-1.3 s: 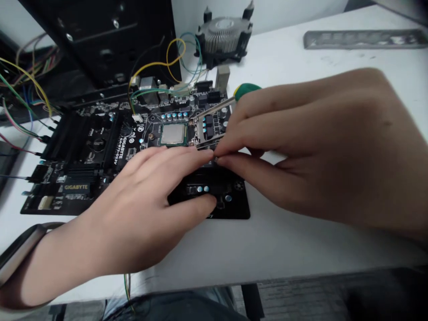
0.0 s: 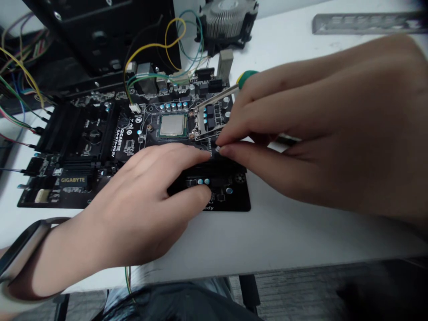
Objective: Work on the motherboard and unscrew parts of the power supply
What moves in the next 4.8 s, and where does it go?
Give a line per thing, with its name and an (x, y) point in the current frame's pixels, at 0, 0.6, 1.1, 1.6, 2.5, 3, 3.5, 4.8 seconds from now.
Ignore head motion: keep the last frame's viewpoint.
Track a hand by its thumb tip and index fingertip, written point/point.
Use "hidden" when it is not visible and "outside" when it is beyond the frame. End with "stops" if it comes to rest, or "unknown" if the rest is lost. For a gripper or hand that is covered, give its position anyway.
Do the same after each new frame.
left hand: (197, 184)/(208, 155) (184, 195)/(206, 187) (185, 193)/(205, 187) (191, 198)/(208, 197) (199, 198)/(211, 185) (191, 199)/(204, 195) (188, 201)/(200, 198) (184, 197)/(214, 192)
right hand: (234, 132)/(231, 156) (232, 131)/(226, 152) (227, 133)/(222, 150) (234, 133)/(224, 152) (238, 129)/(233, 152) (239, 131)/(234, 155) (235, 131)/(232, 153) (230, 134)/(226, 152)

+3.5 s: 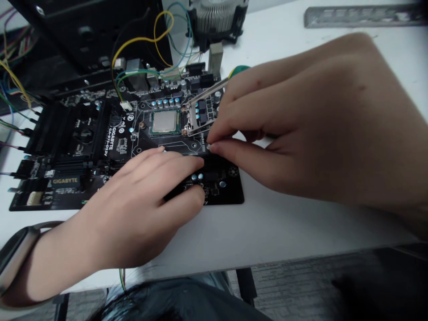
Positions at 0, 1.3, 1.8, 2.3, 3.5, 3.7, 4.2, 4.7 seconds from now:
left hand: (181, 198)/(193, 195) (177, 195)/(206, 189) (182, 198)/(192, 196) (175, 194)/(207, 189) (177, 193)/(201, 188) (178, 193)/(199, 192) (178, 193)/(191, 194) (179, 194)/(201, 191)

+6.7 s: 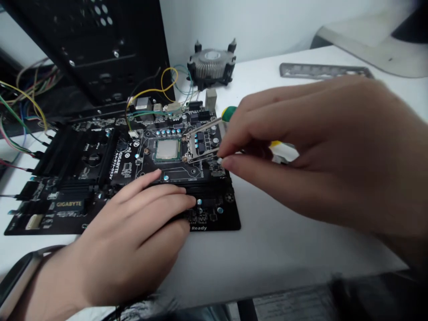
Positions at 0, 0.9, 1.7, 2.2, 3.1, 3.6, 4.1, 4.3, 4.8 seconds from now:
yellow-handled needle-nose pliers: hidden hidden (307, 194) (282, 255) (270, 269) (270, 277) (267, 272) (268, 274) (270, 276)
left hand: (174, 223)/(183, 230) (158, 257)/(165, 266) (178, 226)/(179, 222) (180, 224)/(180, 222) (185, 226)/(182, 225) (186, 222)/(181, 220) stops
right hand: (229, 153)/(231, 172) (156, 281)/(175, 285) (319, 212)/(325, 216) (292, 276)/(307, 284) (270, 281)/(288, 303) (271, 292)/(281, 306) (271, 283)/(281, 299) (268, 282)/(281, 303) (270, 282)/(282, 299)

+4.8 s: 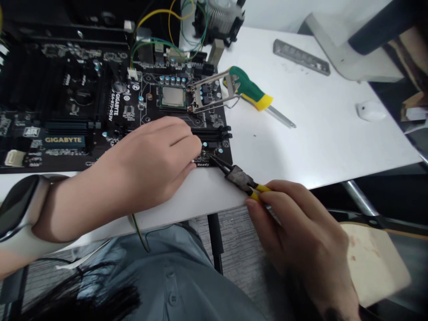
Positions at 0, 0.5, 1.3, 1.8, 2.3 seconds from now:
yellow-handled needle-nose pliers: (253, 189) (253, 188) (257, 183) (258, 179) (263, 173)
right hand: (249, 198)/(255, 206) (251, 197)/(257, 209) (253, 191)/(261, 202) (255, 188)/(261, 198) (259, 181)/(270, 191)

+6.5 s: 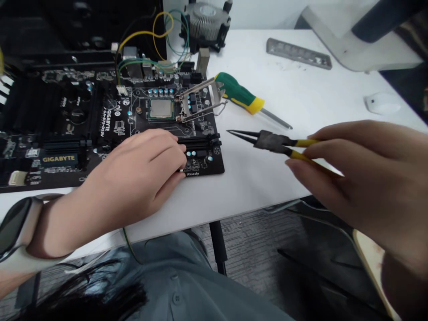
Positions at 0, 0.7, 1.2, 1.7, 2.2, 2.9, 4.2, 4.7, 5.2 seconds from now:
left hand: (178, 172)/(176, 171) (172, 160)/(179, 161) (173, 155)/(177, 161) (173, 155)/(178, 167) (177, 153)/(180, 168) (183, 172)/(191, 152) (180, 169)/(187, 152) stops

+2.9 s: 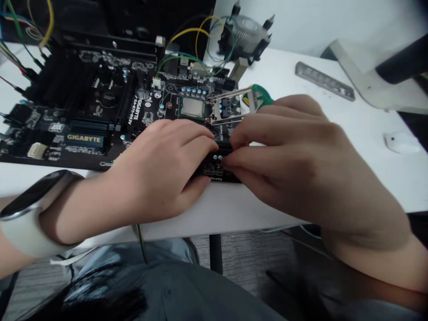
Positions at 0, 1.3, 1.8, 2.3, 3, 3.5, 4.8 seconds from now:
right hand: (232, 152)/(240, 171) (231, 160)/(239, 178) (226, 160)/(240, 179) (222, 160)/(232, 173) (225, 159)/(231, 173) (224, 158)/(223, 168) (224, 158)/(225, 171)

